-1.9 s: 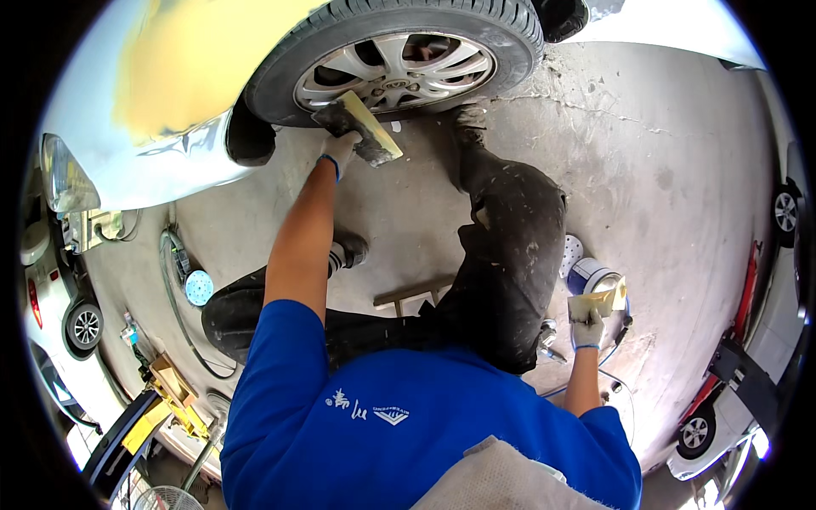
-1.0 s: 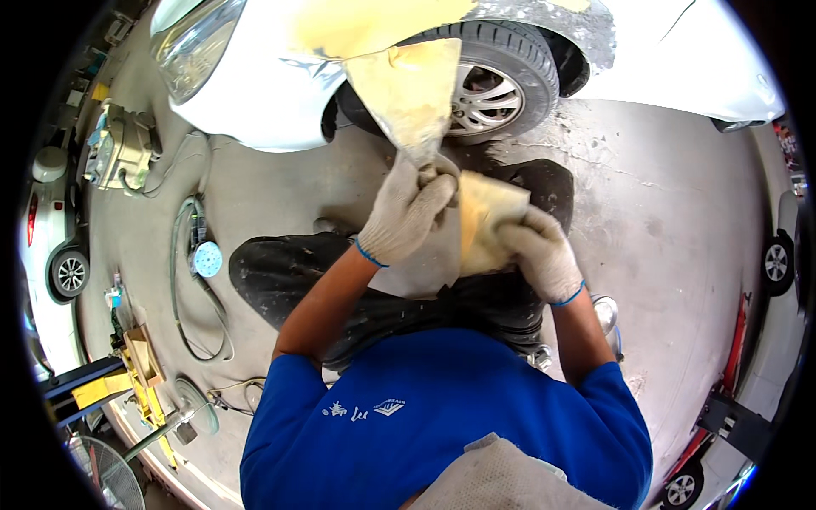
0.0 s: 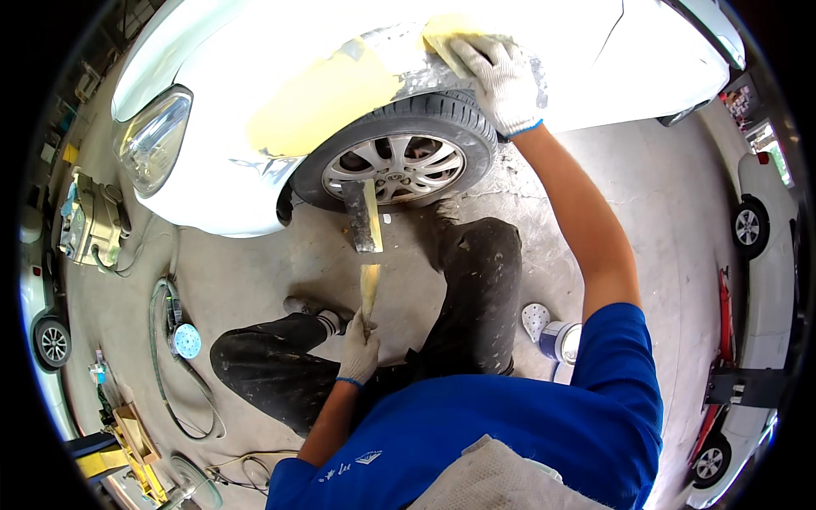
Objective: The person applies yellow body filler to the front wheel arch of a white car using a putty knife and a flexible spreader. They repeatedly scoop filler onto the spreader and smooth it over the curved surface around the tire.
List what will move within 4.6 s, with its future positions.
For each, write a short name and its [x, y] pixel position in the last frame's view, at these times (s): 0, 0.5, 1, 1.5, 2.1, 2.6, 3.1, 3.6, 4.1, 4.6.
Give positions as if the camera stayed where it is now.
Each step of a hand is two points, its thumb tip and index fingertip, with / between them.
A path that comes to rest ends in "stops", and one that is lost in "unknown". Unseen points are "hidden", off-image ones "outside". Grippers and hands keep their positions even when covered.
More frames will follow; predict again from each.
small yellow filler spreader: [454, 42] [454, 78] [483, 47] [463, 59] [482, 68] [497, 60] [521, 41] [512, 124] [466, 222] [432, 235]
triangular putty knife: [369, 288] [384, 290] [387, 294] [390, 296] [391, 296] [395, 297] [394, 290] [367, 248] [391, 233] [388, 226]
left hand: [373, 337]/[366, 310] [384, 335]/[383, 316] [389, 339]/[387, 324] [391, 342]/[386, 318] [393, 340]/[389, 317] [397, 342]/[394, 324] [400, 337]/[397, 321] [390, 296]/[383, 287] [404, 277]/[393, 273] [376, 254]/[365, 210]
right hand: [479, 70]/[454, 41] [464, 90]/[439, 71] [505, 68]/[487, 42] [478, 80]/[453, 53] [484, 91]/[471, 69] [505, 85]/[502, 56] [532, 61]/[527, 38] [513, 134]/[513, 124] [470, 231]/[452, 214] [452, 215]/[438, 199]

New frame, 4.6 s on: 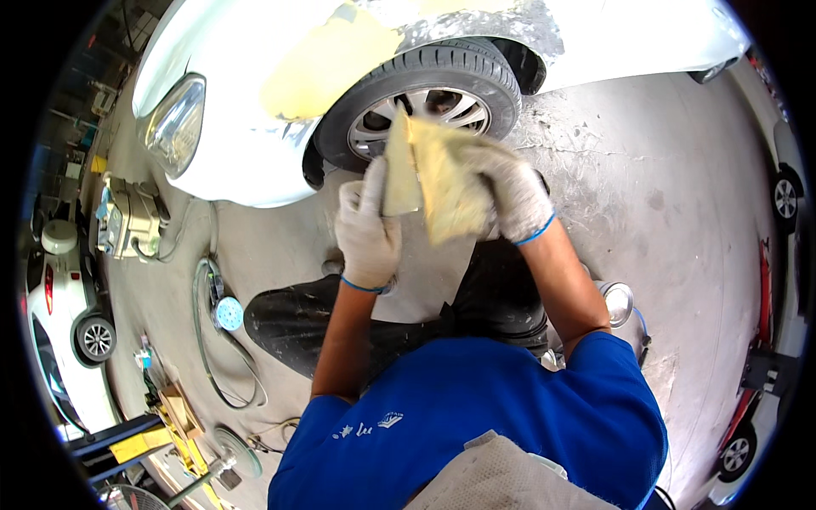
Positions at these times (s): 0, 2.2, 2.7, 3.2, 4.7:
small yellow filler spreader: [446, 178] [582, 237] [596, 327] [613, 302] [613, 294]
triangular putty knife: [400, 172] [640, 178] [633, 298] [632, 292] [624, 279]
left hand: [392, 202]/[375, 157] [515, 171]/[515, 161] [432, 260]/[434, 252] [438, 304]/[444, 300] [391, 189]/[380, 192]
right hand: [464, 155]/[450, 143] [597, 251]/[596, 235] [608, 322]/[606, 323] [612, 292]/[615, 288] [576, 279]/[571, 277]

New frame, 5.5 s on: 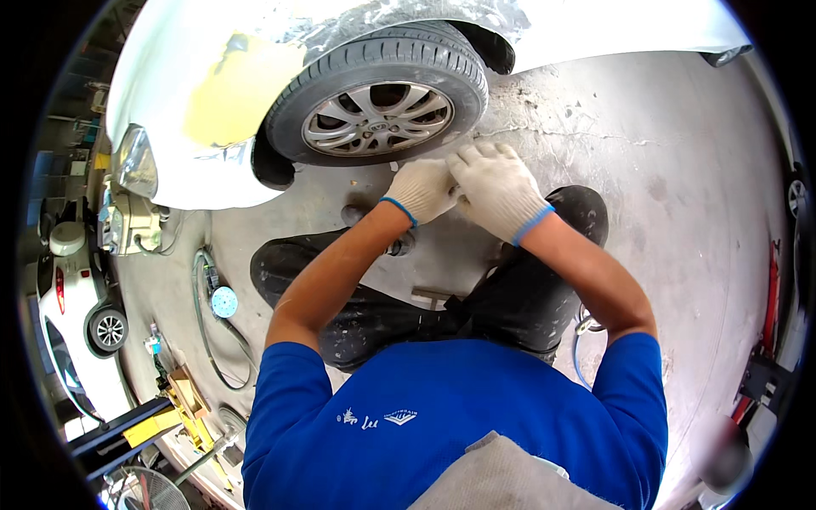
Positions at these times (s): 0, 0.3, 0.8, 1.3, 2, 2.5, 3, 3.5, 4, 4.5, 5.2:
long flexible metal spreader: [454, 191] [424, 105] outside outside outside [385, 4] [393, 46] [394, 49] [410, 54] outside outside
left hand: [452, 189]/[444, 184] [359, 131]/[389, 107] [292, 23]/outside [302, 16]/outside [316, 22]/outside [316, 25]/outside [339, 67]/[372, 35] [335, 75]/[368, 44] [353, 90]/[381, 61] unknown
right hand: [468, 178]/[456, 157] [482, 100]/[458, 86] outside outside outside outside [447, 39]/[417, 22] [441, 49]/[416, 38] [466, 53]/[439, 33] outside outside

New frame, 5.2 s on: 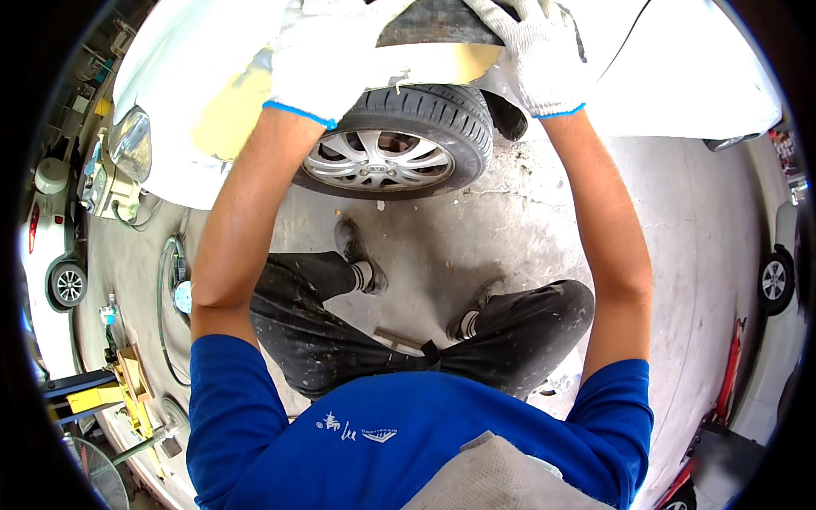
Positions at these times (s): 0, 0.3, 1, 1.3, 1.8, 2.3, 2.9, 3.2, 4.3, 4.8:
long flexible metal spreader: [431, 23] [418, 55] [414, 126] [432, 69] [428, 47] [425, 49] [415, 125] [421, 147] [434, 183] [426, 253]
left hand: [349, 37]/outside [343, 69]/[407, 28] [369, 139]/[397, 117] [352, 81]/[410, 49] [341, 68]/[405, 20] [337, 53]/[404, 9] [363, 136]/[390, 111] [368, 166]/[393, 140] [364, 203]/[405, 170] [384, 282]/[400, 253]
right hand: [502, 34]/outside [484, 65]/[449, 33] [453, 132]/[430, 112] [501, 78]/[465, 50] [498, 61]/[457, 30] [497, 52]/[458, 16] [457, 130]/[433, 113] [471, 158]/[447, 133] [482, 200]/[458, 171] [455, 249]/[446, 241]

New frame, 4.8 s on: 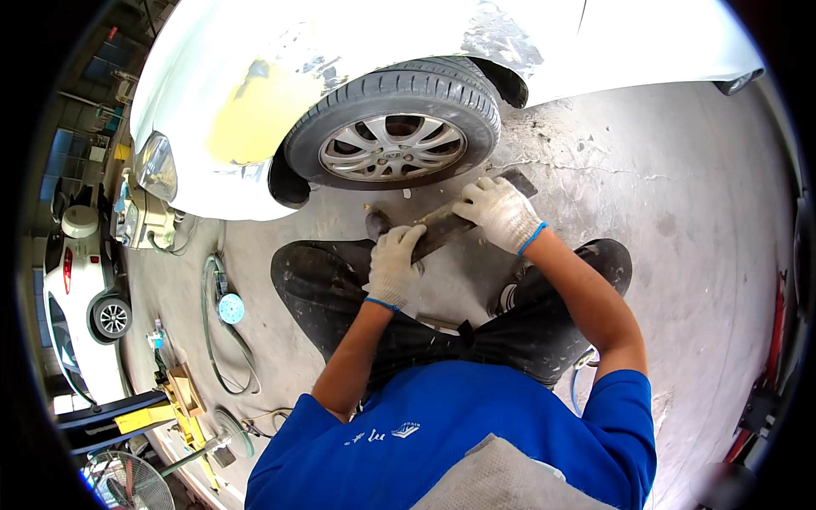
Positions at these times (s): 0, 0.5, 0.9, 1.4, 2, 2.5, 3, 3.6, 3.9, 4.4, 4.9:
long flexible metal spreader: [446, 223] [443, 268] [385, 237] [374, 226] [384, 232] [378, 235] [360, 247] [396, 249] [424, 250] [390, 247] [317, 253]
small yellow filler spreader: hidden hidden hidden [607, 342] [603, 337] [660, 302] [508, 196] [465, 217] [461, 206] [477, 262] [463, 263]
left hand: [410, 259]/[421, 227] [448, 275]/[442, 268] [408, 255]/[403, 240] [376, 224]/[374, 212] [402, 231]/[400, 225] [396, 234]/[397, 228] [377, 251]/[371, 229] [450, 277]/[444, 268] [453, 292]/[451, 272] [408, 283]/[401, 259] [350, 288]/[341, 261]
right hand: [474, 215]/[463, 208] [458, 258]/[461, 258] [500, 269]/[480, 243] [639, 351]/[648, 342] [607, 352]/[612, 339] [664, 314]/[671, 302] [518, 203]/[512, 195] [489, 225]/[487, 211] [498, 222]/[492, 198] [484, 264]/[462, 242] [464, 270]/[454, 274]

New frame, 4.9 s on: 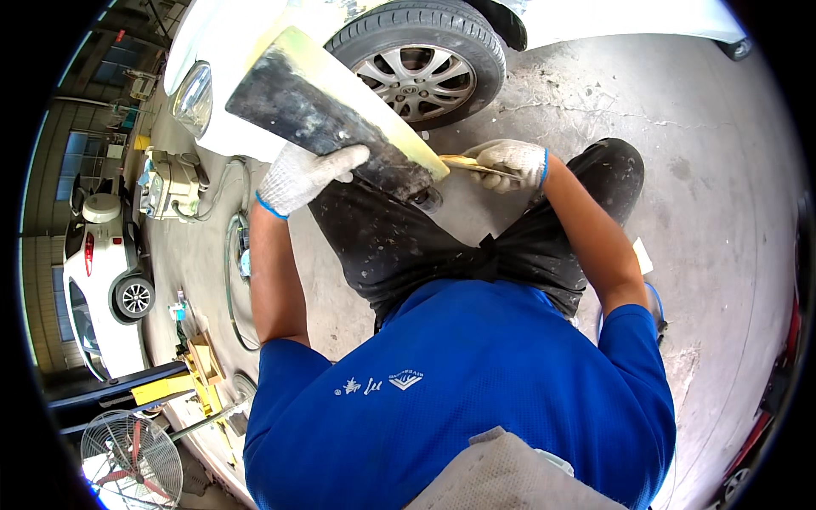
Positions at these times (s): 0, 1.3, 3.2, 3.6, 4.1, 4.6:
long flexible metal spreader: [338, 121] [359, 156] [352, 157] [346, 159] [352, 154] [356, 155]
small yellow filler spreader: [476, 166] [492, 16] [482, 18] [488, 18] [484, 23] [546, 40]
left hand: [365, 148]/[359, 134] [356, 149]/[341, 143] [349, 151]/[338, 144] [342, 148]/[331, 147] [351, 148]/[334, 136] [355, 153]/[334, 137]
right hand: [476, 165]/[467, 171] [508, 21]/[517, 2] [503, 25]/[508, 4] [498, 32]/[510, 7] [493, 35]/[512, 12] [553, 45]/[554, 39]

